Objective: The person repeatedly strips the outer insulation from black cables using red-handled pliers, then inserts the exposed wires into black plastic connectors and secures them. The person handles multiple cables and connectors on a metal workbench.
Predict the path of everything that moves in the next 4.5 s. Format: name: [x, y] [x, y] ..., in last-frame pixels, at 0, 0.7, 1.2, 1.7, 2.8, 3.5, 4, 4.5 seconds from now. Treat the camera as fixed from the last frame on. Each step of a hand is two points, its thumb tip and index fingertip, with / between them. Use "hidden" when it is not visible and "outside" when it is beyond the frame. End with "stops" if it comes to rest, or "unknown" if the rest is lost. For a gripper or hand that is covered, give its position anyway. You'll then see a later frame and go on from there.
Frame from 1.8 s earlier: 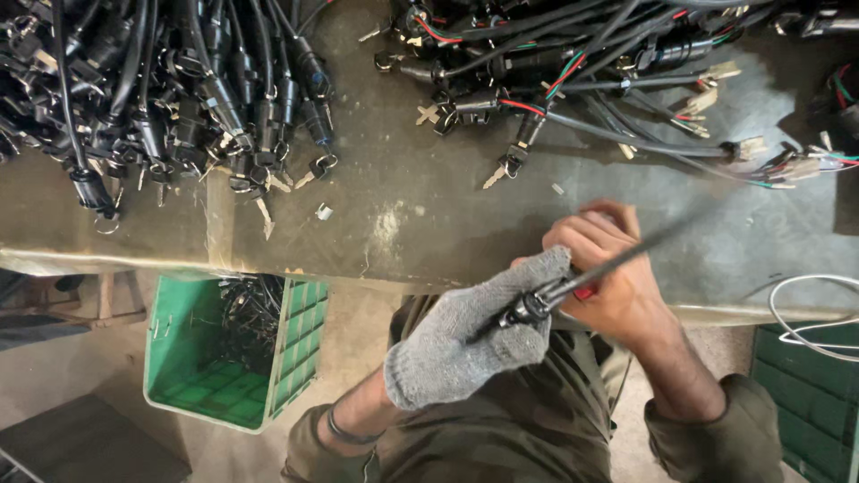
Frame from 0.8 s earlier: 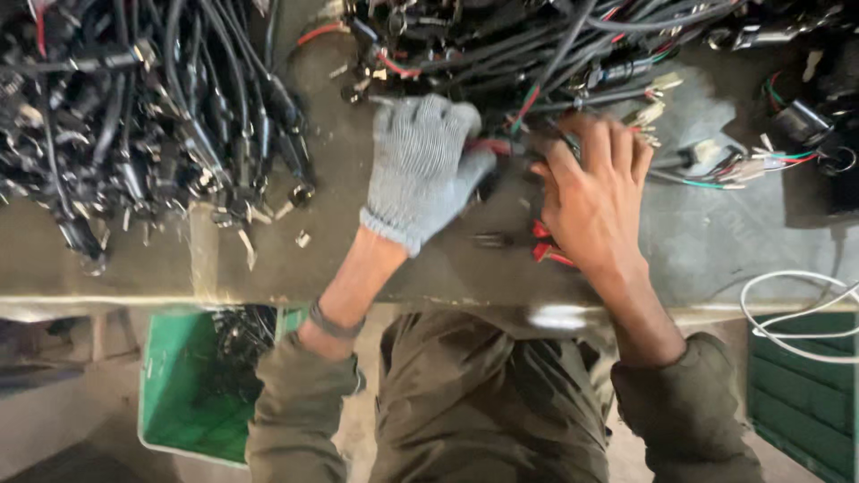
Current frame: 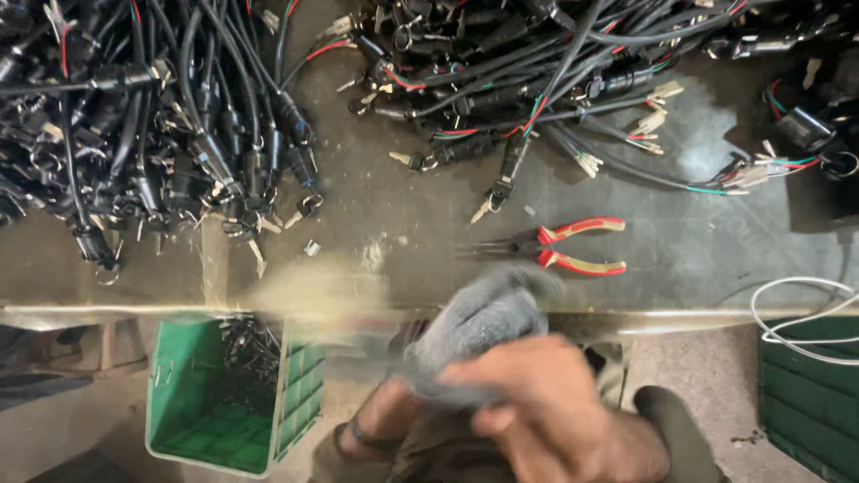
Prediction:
red-handled pliers: [548, 247] [548, 247] [548, 247] [548, 247] [548, 247] [548, 247] [558, 250] [547, 296]
black key switch with cable: [470, 393] [586, 345] [454, 249] [423, 307] [461, 253] [476, 208] [520, 208] [574, 246]
left hand: [495, 293]/[515, 280] [548, 371]/[556, 360] [459, 296]/[481, 268] [498, 317]/[470, 255] [521, 336]/[529, 282] [510, 297]/[520, 261] [484, 287]/[501, 266] [495, 305]/[509, 263]
right hand: [492, 393]/[473, 365] [655, 391]/[599, 354] [510, 271]/[490, 236] [519, 299]/[516, 269] [527, 311]/[508, 299] [536, 295]/[532, 269] [557, 276]/[590, 236] [519, 295]/[540, 274]

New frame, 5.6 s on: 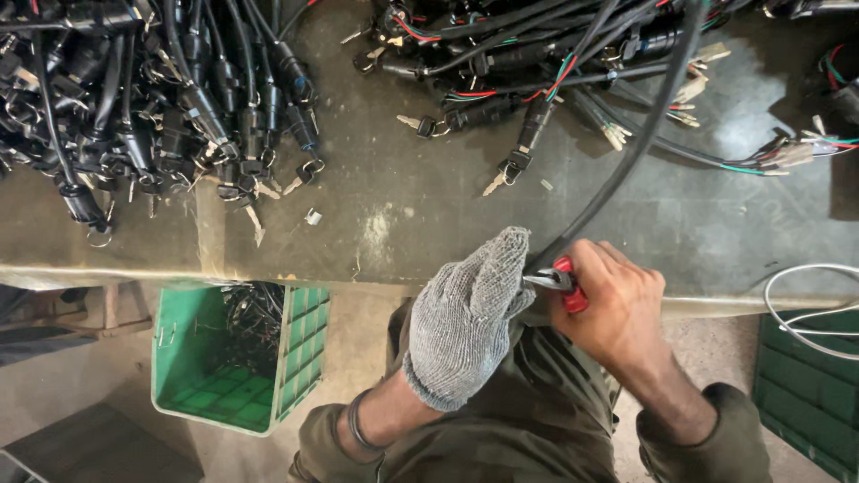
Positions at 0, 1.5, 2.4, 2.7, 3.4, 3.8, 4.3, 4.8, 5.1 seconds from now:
red-handled pliers: [566, 283] [565, 215] stops
black key switch with cable: [591, 212] [185, 56] [62, 21] stops
black key switch with cable: hidden hidden [493, 237] [449, 356] [486, 246] [519, 251] [677, 347] [439, 223] [456, 269]
left hand: [521, 297]/[518, 241] [283, 90]/[221, 8] [449, 287]/[452, 260] [489, 337]/[517, 304] [383, 181]/[443, 170] [483, 219]/[514, 216] [591, 394]/[595, 355] [486, 254]/[483, 215] [520, 293]/[496, 245]
right hand: [556, 286]/[575, 271] [515, 225]/[577, 181] [525, 229]/[489, 256] [476, 379]/[460, 359] [518, 283]/[515, 282] [540, 281]/[540, 251] outside [533, 264]/[514, 244] [572, 272]/[557, 233]

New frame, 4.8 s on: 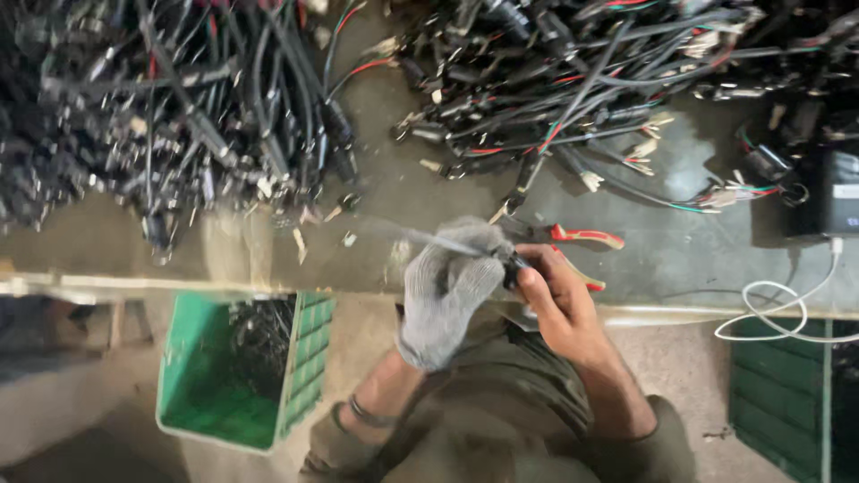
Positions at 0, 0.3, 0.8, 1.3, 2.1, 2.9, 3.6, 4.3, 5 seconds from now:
red-handled pliers: [558, 239] [558, 239] [558, 239] [558, 239] [558, 239] [615, 241] [574, 272] [568, 277] [567, 287]
black key switch with cable: [456, 247] [475, 279] [465, 271] [476, 231] [500, 209] [569, 170] [602, 194] [601, 199] [621, 218]
left hand: [496, 270]/[494, 241] [521, 299]/[503, 264] [530, 300]/[493, 241] [535, 273]/[522, 234] [524, 273]/[534, 267] [524, 249]/[536, 240] [542, 285]/[540, 220] [528, 281]/[529, 226] [549, 307]/[555, 240]
right hand: [528, 281]/[512, 266] [559, 285]/[547, 256] [547, 298]/[539, 261] [533, 275]/[524, 275] [522, 292]/[504, 297] [616, 253]/[593, 245] [539, 275]/[552, 252] [555, 283]/[572, 269] [532, 289]/[543, 267]

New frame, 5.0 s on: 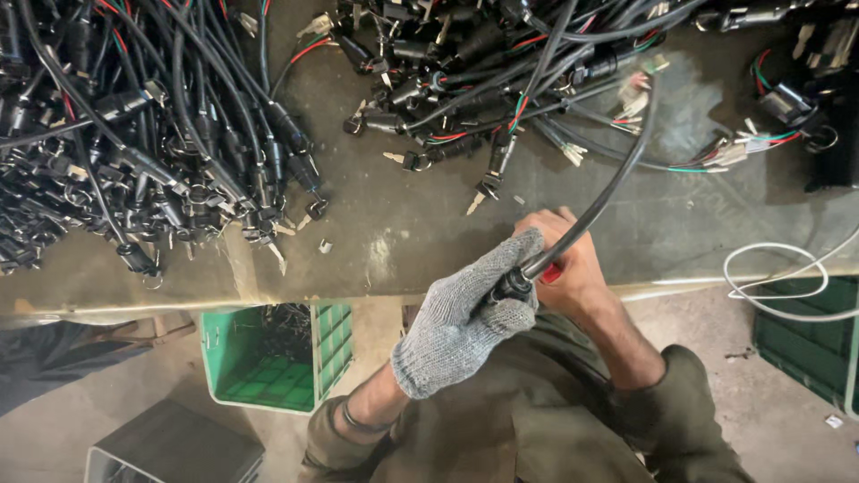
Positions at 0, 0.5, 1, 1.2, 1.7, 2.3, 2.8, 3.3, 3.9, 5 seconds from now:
red-handled pliers: [549, 271] [546, 260] [550, 267] [535, 253] [549, 203] stops
black key switch with cable: [588, 219] [584, 192] [590, 224] [571, 179] [234, 91] [223, 103] [223, 103] hidden hidden hidden
black key switch with cable: [526, 94] [526, 94] [526, 94] [526, 94] [533, 73] [592, 171] [476, 340] [501, 228] [619, 314] [439, 243]
left hand: [524, 307]/[524, 234] [517, 269]/[503, 198] [523, 307]/[525, 235] [509, 266]/[498, 201] [268, 164]/[184, 123] [534, 243]/[533, 210] [509, 241]/[530, 222] [506, 239]/[522, 229] [557, 320]/[557, 294] [514, 270]/[475, 198]
right hand: [516, 269]/[525, 248] [526, 263]/[543, 246] [523, 272]/[528, 250] [522, 256]/[537, 235] [510, 90]/[544, 93] [584, 186]/[572, 180] [494, 343]/[480, 328] [506, 262]/[526, 261] outside/[825, 209] [526, 258]/[520, 222]

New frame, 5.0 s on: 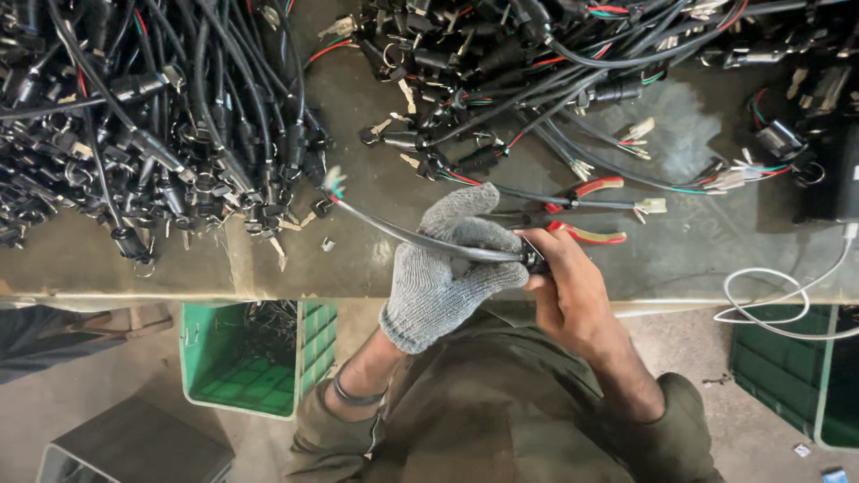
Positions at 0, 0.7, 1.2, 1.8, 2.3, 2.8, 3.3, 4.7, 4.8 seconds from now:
red-handled pliers: [556, 217] [556, 217] [556, 217] [556, 217] [556, 217] [555, 219] [558, 262] [554, 290] [551, 288]
black key switch with cable: [450, 248] [472, 205] [474, 204] [486, 205] [482, 254] [475, 176] [585, 216] stops
left hand: [522, 280]/[488, 207] [522, 271]/[506, 211] [512, 260]/[498, 212] [536, 294]/[544, 251] [525, 294]/[533, 279] [478, 257]/[488, 234] [503, 270]/[525, 249] [507, 293]/[512, 240] [500, 286]/[512, 236]
right hand: [531, 269]/[527, 234] [526, 261]/[511, 237] [523, 271]/[519, 240] [534, 274]/[518, 276] [523, 295]/[504, 269] [532, 249]/[559, 195] [545, 259]/[538, 238] [538, 293]/[555, 281] [536, 289]/[554, 278]

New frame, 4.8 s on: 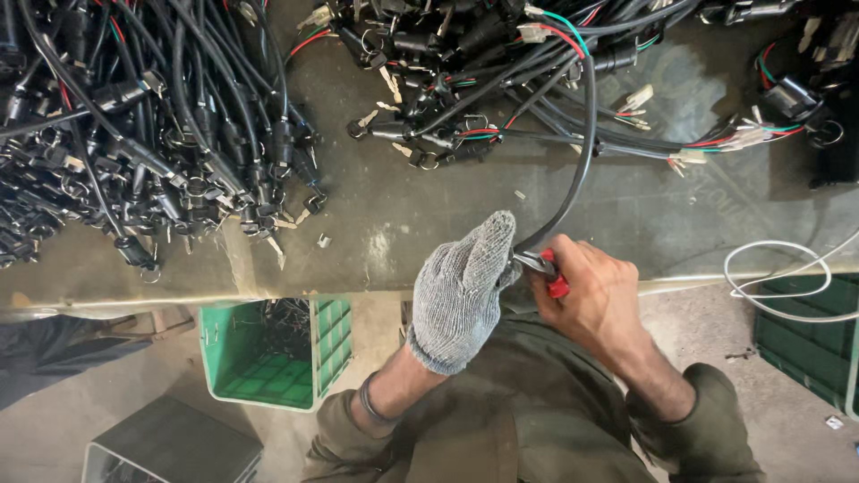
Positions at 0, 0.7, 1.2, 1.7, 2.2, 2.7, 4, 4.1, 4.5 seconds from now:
red-handled pliers: [550, 271] [550, 270] [557, 261] [541, 219] stops
black key switch with cable: [572, 195] [579, 237] [580, 216] [205, 171] hidden hidden hidden hidden hidden
black key switch with cable: [532, 134] [532, 134] [532, 134] [532, 134] [530, 190] [546, 184] [485, 251] [491, 231] [646, 319]
left hand: [497, 272]/[505, 220] [535, 309]/[519, 227] [514, 283]/[491, 217] [199, 215]/[236, 172] [503, 220]/[472, 173] [525, 263]/[489, 212] [436, 235]/[440, 194] [446, 225]/[463, 208] [623, 343]/[627, 320]
right hand: [537, 273]/[554, 260] [519, 267]/[527, 251] [550, 264]/[555, 240] [508, 237]/[538, 186] [576, 194]/[554, 177] [547, 190]/[516, 184] [500, 262]/[508, 254] [500, 261]/[500, 237] [758, 295]/[712, 240]

